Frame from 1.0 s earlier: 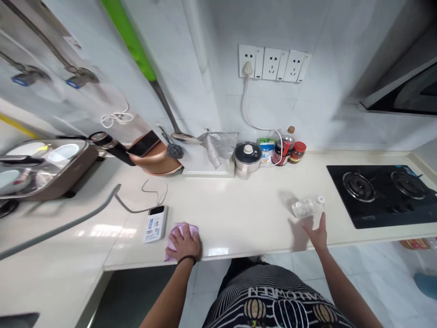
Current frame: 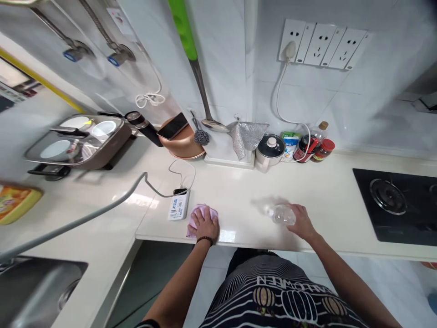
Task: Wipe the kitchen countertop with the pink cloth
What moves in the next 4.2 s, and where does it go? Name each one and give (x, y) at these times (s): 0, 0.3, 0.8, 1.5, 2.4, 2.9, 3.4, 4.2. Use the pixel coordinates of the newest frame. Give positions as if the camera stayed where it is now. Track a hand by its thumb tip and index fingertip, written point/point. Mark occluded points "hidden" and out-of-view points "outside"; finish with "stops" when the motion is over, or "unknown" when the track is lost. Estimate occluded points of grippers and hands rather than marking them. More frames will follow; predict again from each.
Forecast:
pink cloth: (202, 219) (247, 224) (252, 188) (282, 218) (292, 205) (295, 180) (309, 181) (282, 199)
clear plastic bottle with white cap: (283, 215) (322, 209) (328, 211) stops
left hand: (214, 216)/(207, 208) (255, 234)/(255, 220) (260, 194)/(260, 185) (289, 233)/(295, 222) (299, 219)/(304, 209) (303, 189)/(307, 181) (316, 192)/(319, 184) (289, 212)/(293, 201)
right hand: (291, 224)/(286, 206) (315, 215)/(328, 203) (323, 243)/(333, 234) (320, 247)/(330, 236) (319, 249)/(327, 236) stops

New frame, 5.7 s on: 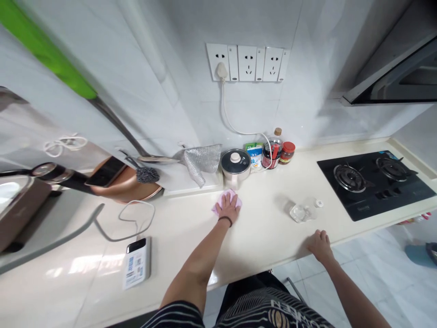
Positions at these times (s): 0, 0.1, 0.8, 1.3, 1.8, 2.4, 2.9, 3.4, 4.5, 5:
pink cloth: (227, 202) (242, 217) (214, 208) (209, 220) (238, 219) (175, 253) (256, 252) (251, 239) (270, 241) (286, 237)
left hand: (238, 206)/(236, 196) (253, 228)/(253, 214) (223, 210)/(222, 200) (221, 218)/(215, 209) (246, 225)/(249, 214) (185, 251)/(182, 240) (261, 268)/(269, 254) (258, 250)/(263, 237) (221, 235)/(228, 237) (203, 245)/(206, 254)

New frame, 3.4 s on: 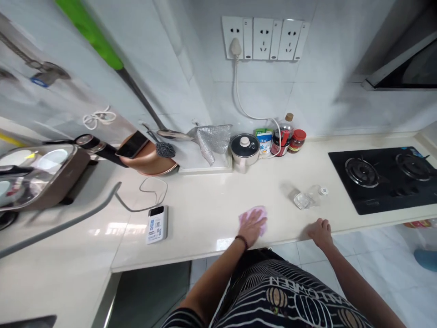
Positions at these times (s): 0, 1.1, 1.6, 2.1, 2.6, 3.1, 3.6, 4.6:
pink cloth: (253, 220) (271, 224) (287, 223) (316, 219) (316, 215) (326, 207) (317, 209) (325, 188)
clear plastic bottle with white cap: (309, 197) (309, 197) (309, 197) (309, 197) (309, 191) (276, 196) (277, 179) (235, 179)
left hand: (259, 229)/(265, 219) (226, 211)/(232, 215) (210, 218)/(213, 226) (284, 218)/(281, 199) (311, 205)/(305, 183) (280, 205)/(280, 192) (276, 192)/(270, 174) (221, 227)/(214, 215)

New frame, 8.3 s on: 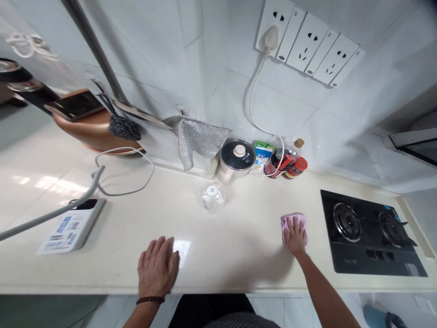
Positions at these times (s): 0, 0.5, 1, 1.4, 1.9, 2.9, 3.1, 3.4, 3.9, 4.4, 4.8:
pink cloth: (294, 228) (279, 196) (303, 216) (289, 236) (292, 252) (305, 267) (324, 263) (319, 232) (253, 236) (246, 221) (242, 210)
right hand: (286, 229)/(287, 219) (272, 196)/(275, 188) (297, 215)/(300, 207) (280, 236)/(284, 224) (284, 256)/(284, 241) (299, 268)/(299, 255) (316, 261)/(319, 250) (312, 228)/(316, 220) (246, 249)/(242, 234) unknown

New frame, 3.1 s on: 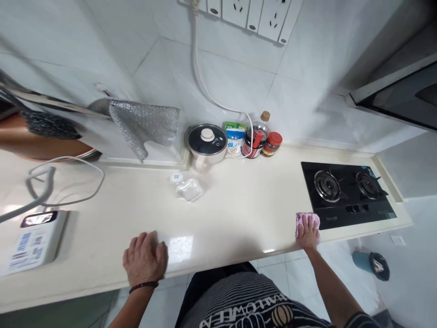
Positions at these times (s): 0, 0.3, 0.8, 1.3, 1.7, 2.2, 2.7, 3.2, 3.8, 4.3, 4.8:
pink cloth: (308, 226) (302, 201) (238, 216) (230, 204) (224, 195) (282, 178) (225, 198) (303, 222) (290, 229) (290, 230) (278, 228)
clear plastic bottle with white cap: (187, 187) (187, 187) (187, 187) (187, 187) (187, 187) (187, 187) (187, 187) (187, 187) (215, 184) (252, 197) (191, 183)
left hand: (161, 243)/(152, 232) (159, 244)/(151, 233) (158, 244)/(150, 233) (158, 245)/(152, 233) (157, 246)/(152, 235) (156, 247)/(154, 236) (157, 247)/(154, 234) (164, 241)/(150, 229) (216, 194)/(203, 177) (244, 207)/(249, 188) (203, 190)/(184, 179)
right hand: (301, 225)/(303, 216) (295, 198)/(298, 191) (232, 228)/(228, 216) unknown

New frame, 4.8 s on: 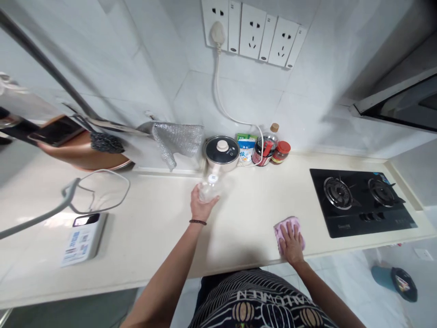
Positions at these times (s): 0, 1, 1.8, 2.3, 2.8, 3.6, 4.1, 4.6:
pink cloth: (289, 234) (284, 226) (252, 181) (273, 176) (297, 188) (276, 177) (304, 188) (246, 210)
clear plastic bottle with white cap: (208, 189) (195, 189) stops
left hand: (218, 196)/(202, 185) (182, 248)/(178, 234) (181, 251)/(180, 235) (182, 250)/(180, 238) (181, 250)/(179, 238) (180, 249)/(176, 238) (182, 248)/(177, 235) (182, 247)/(178, 235)
right hand: (282, 238)/(281, 226) (275, 230)/(274, 215) (246, 187)/(244, 179) (266, 175)/(267, 169) (284, 181)/(286, 175) (270, 178)/(269, 172) (297, 186)/(301, 180) (239, 220)/(236, 207)

